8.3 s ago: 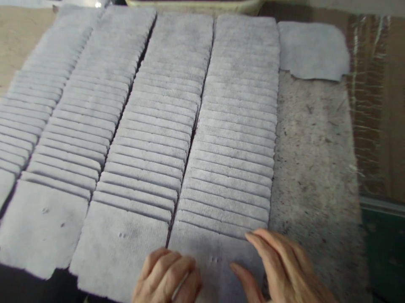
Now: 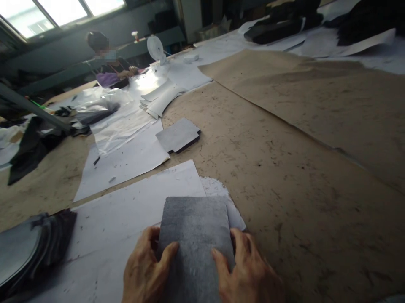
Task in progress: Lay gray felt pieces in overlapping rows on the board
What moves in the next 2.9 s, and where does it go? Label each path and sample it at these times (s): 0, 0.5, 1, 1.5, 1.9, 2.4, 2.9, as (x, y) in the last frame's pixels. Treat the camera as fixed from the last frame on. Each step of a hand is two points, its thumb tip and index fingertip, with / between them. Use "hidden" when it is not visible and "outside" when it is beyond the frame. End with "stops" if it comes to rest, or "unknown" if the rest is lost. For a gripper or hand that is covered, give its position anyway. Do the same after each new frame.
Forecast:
left hand: (172, 238)/(164, 234) (174, 220)/(176, 205) (174, 222)/(160, 227) (169, 217)/(156, 228) stops
right hand: (226, 243)/(232, 230) (223, 221)/(218, 206) (222, 222)/(223, 202) (223, 220)/(227, 208) (221, 216)/(228, 224) (222, 220)/(233, 234) (223, 220)/(232, 234)

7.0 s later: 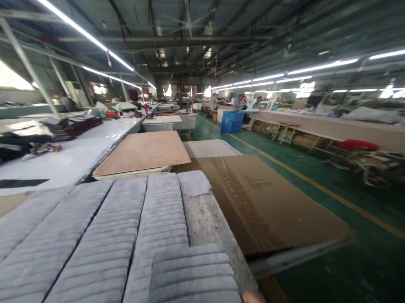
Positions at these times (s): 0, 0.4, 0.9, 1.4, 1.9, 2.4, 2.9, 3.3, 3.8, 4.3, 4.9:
stack of overlapping gray felt pieces: hidden hidden (212, 216) (205, 197) (202, 198) stops

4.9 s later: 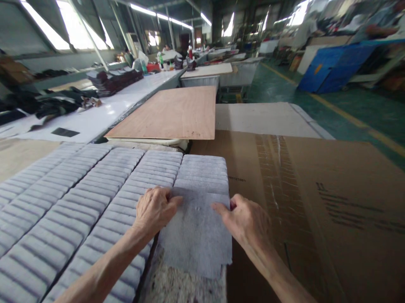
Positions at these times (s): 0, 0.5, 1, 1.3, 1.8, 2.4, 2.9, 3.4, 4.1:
left hand: (179, 197)/(169, 206) (174, 198)/(167, 206) (174, 198)/(169, 207) (173, 197)/(171, 190) (173, 195)/(175, 190) (174, 191)/(171, 196) (175, 191)/(177, 183) (173, 190)/(171, 191) (173, 192)/(171, 194)
right hand: (217, 202)/(229, 211) (223, 202)/(227, 212) (223, 203)/(227, 212) (224, 204)/(229, 200) (223, 202)/(225, 200) (224, 199)/(228, 206) (224, 199)/(224, 185) (222, 198)/(227, 201) (224, 196)/(228, 204)

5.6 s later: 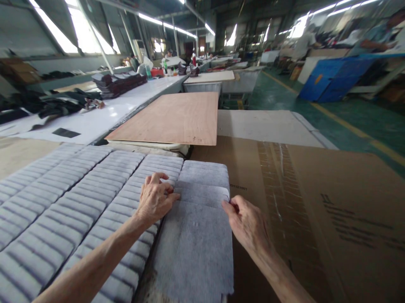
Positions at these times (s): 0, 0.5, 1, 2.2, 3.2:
left hand: (177, 193)/(173, 196) (176, 193)/(174, 196) (176, 193)/(174, 196) (204, 224)/(194, 189) (203, 222)/(194, 189)
right hand: (226, 201)/(231, 211) (225, 201)/(230, 211) (225, 201)/(230, 212) (206, 201)/(209, 183) (216, 191)/(224, 198)

